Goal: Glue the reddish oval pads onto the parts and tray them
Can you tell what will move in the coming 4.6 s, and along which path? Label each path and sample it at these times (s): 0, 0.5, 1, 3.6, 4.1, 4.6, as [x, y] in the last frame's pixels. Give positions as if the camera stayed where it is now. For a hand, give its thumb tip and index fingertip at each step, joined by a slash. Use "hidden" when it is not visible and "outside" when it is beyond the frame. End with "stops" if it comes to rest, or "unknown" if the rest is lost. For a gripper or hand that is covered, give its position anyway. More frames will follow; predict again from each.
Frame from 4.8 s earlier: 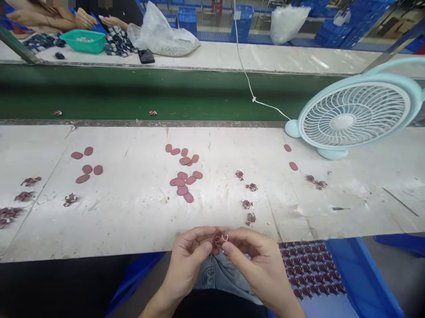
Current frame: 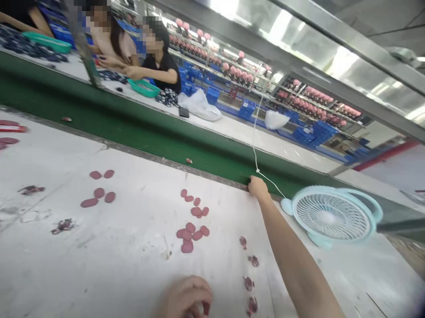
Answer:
right hand: [243, 178]/[246, 174] [191, 166]/[193, 162] [233, 198]/[235, 195] unknown

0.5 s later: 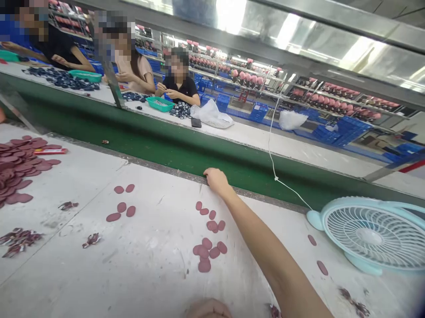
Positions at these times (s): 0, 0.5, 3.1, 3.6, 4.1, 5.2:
right hand: [205, 177]/[207, 173] [251, 212]/[253, 209] unknown

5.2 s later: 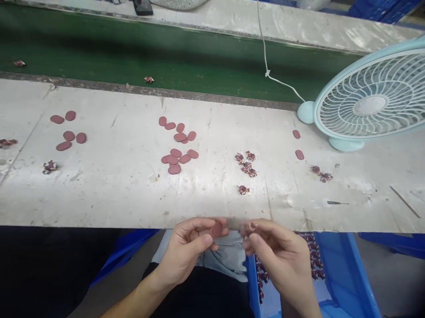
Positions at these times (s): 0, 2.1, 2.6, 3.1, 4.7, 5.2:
reddish oval pad: [215, 231] [275, 301] [268, 291] hidden hidden hidden
reddish oval pad: [175, 170] hidden hidden [189, 214] hidden [181, 201]
small brown figurine part: [249, 230] [279, 300] [271, 290] hidden hidden hidden
small brown figurine part: [19, 64] hidden hidden hidden [167, 73] hidden
right hand: [246, 230]/[243, 223] [276, 304]/[276, 304] [265, 289]/[268, 290] [279, 272]/[274, 264] [166, 83]/[170, 83] [276, 182]/[263, 175]

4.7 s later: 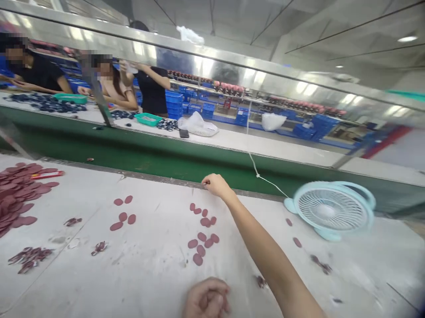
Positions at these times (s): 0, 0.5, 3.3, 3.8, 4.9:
clear glue bottle: [319, 296] hidden outside [306, 282] [306, 282]
reddish oval pad: hidden [218, 300] outside [245, 316] outside
small brown figurine part: [262, 284] [262, 284] [262, 284] [262, 284] outside
left hand: [220, 295]/[227, 292] [217, 303]/[218, 282] outside outside/[244, 304] outside
right hand: [203, 186]/[203, 184] [290, 282]/[279, 272] outside/[291, 317] [317, 297]/[307, 278] outside

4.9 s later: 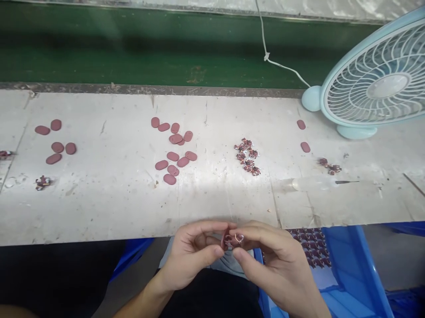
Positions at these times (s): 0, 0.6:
left hand: [223, 248]/[226, 227] [224, 241]/[224, 243]
right hand: [234, 251]/[229, 239] [237, 244]/[227, 226]

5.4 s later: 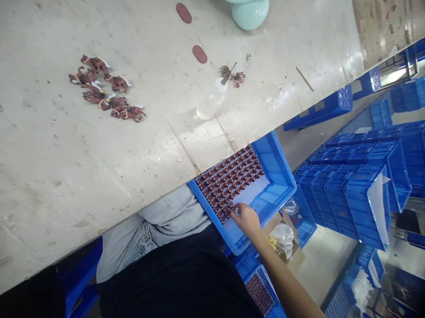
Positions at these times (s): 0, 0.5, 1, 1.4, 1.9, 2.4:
right hand: [231, 211]/[235, 208] [232, 213]/[235, 211] [230, 194]/[229, 194] unknown

